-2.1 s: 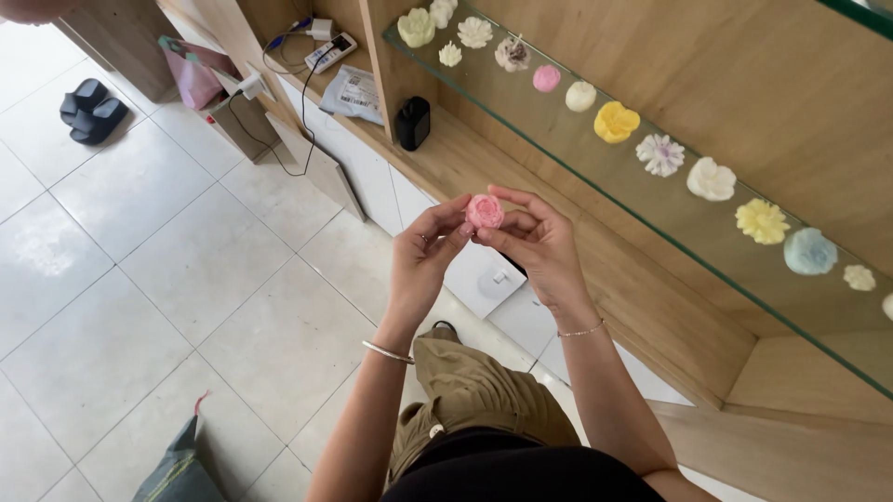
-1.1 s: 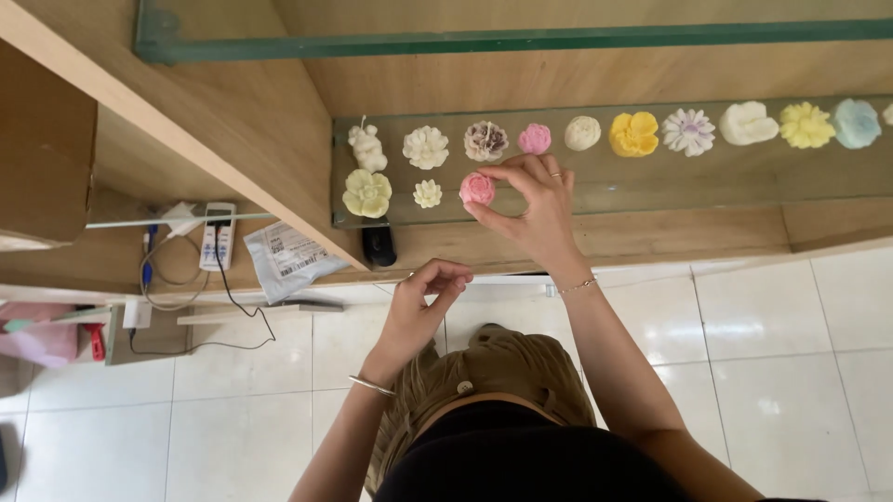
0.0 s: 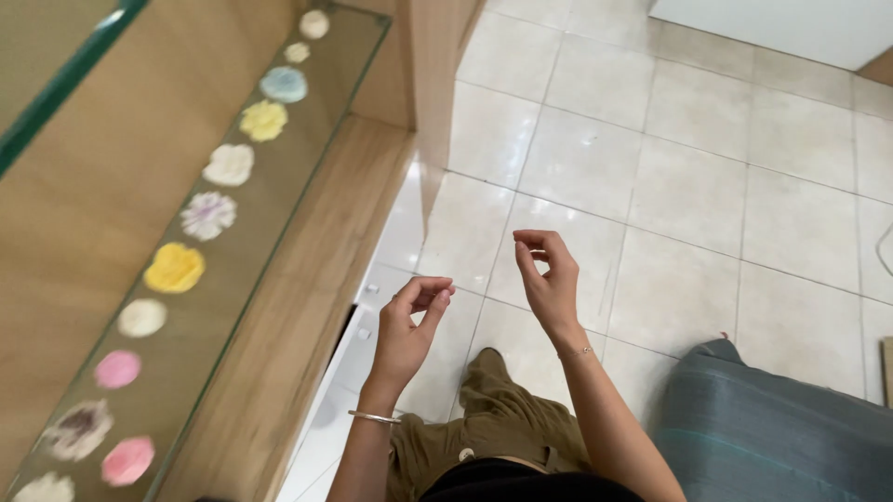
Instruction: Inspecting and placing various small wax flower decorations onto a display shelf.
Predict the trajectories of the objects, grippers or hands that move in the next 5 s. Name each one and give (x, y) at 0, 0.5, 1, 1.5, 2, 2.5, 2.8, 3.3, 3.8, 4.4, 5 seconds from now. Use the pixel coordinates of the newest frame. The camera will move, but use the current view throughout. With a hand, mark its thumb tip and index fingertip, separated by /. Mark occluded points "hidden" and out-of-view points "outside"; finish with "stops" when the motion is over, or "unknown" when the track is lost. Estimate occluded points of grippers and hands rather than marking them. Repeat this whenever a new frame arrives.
left hand: (447, 293)/(450, 284) (608, 157)/(609, 155) (637, 2)/(638, 4) outside outside outside outside outside outside outside outside
right hand: (520, 243)/(517, 236) (677, 170)/(673, 164) (689, 41)/(687, 38) outside outside outside outside outside outside outside outside

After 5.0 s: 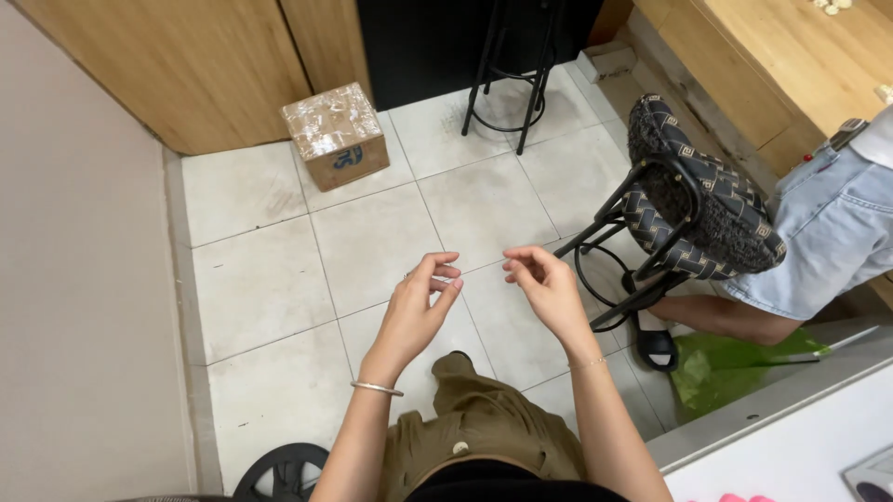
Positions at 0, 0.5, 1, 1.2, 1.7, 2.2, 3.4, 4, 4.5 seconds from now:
small white wax flower: hidden hidden hidden hidden hidden (835, 7) (835, 7) (835, 7) outside
left hand: (460, 285)/(455, 260) (497, 121)/(497, 107) outside outside outside outside outside outside outside
right hand: (514, 263)/(506, 255) (544, 134)/(539, 129) (568, 22)/(568, 21) (589, 9)/(595, 7) (667, 25)/(671, 32) (754, 29)/(756, 32) (818, 1)/(823, 6) (810, 26)/(835, 27) outside

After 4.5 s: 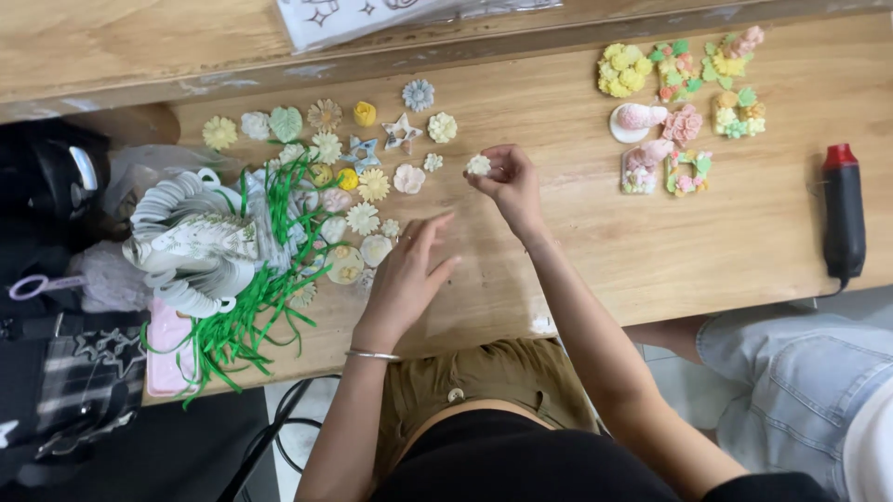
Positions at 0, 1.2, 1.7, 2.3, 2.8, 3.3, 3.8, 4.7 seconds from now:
small white wax flower: (479, 166) (504, 205) (499, 213) (494, 208) (495, 239) (459, 221) (465, 208) (504, 220)
left hand: (459, 263)/(451, 221) (507, 229)/(500, 169) (501, 246)/(473, 201) (481, 235)/(479, 198) (514, 263)/(480, 218) (482, 225)/(471, 202) (451, 205)/(448, 188) (513, 246)/(484, 199)
right hand: (473, 177)/(485, 156) (547, 207)/(511, 175) (553, 214)/(514, 191) (553, 229)/(518, 190) (539, 228)/(483, 213) (538, 228)/(482, 222) (546, 238)/(498, 200) (564, 237)/(532, 193)

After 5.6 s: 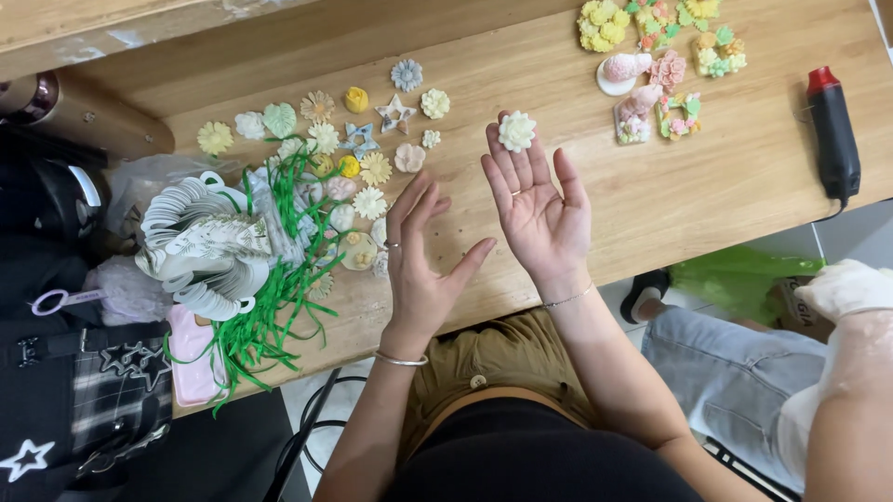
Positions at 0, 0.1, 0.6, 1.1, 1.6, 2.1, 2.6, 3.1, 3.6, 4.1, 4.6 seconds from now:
small white wax flower: (516, 131) (511, 134) (502, 172) (512, 174) (461, 278) outside outside outside outside outside outside
left hand: (491, 245)/(435, 184) (479, 259)/(421, 202) (450, 262)/(390, 200) (454, 309)/(402, 281) (521, 401)/(480, 398) outside outside outside outside outside outside
right hand: (562, 153)/(525, 119) (556, 156)/(520, 121) (574, 180)/(500, 152) (527, 191)/(500, 148) (483, 266)/(430, 274) outside outside outside outside outside outside

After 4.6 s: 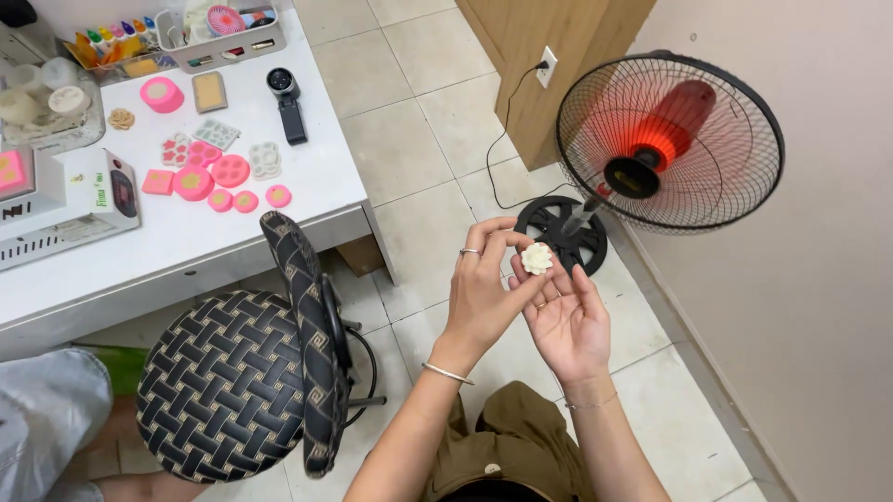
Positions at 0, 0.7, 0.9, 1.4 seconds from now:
small white wax flower: (537, 258) (501, 31) outside outside
left hand: (545, 270)/(526, 244) (521, 31)/outside outside outside
right hand: (581, 267)/(543, 248) (537, 28)/(506, 26) outside outside

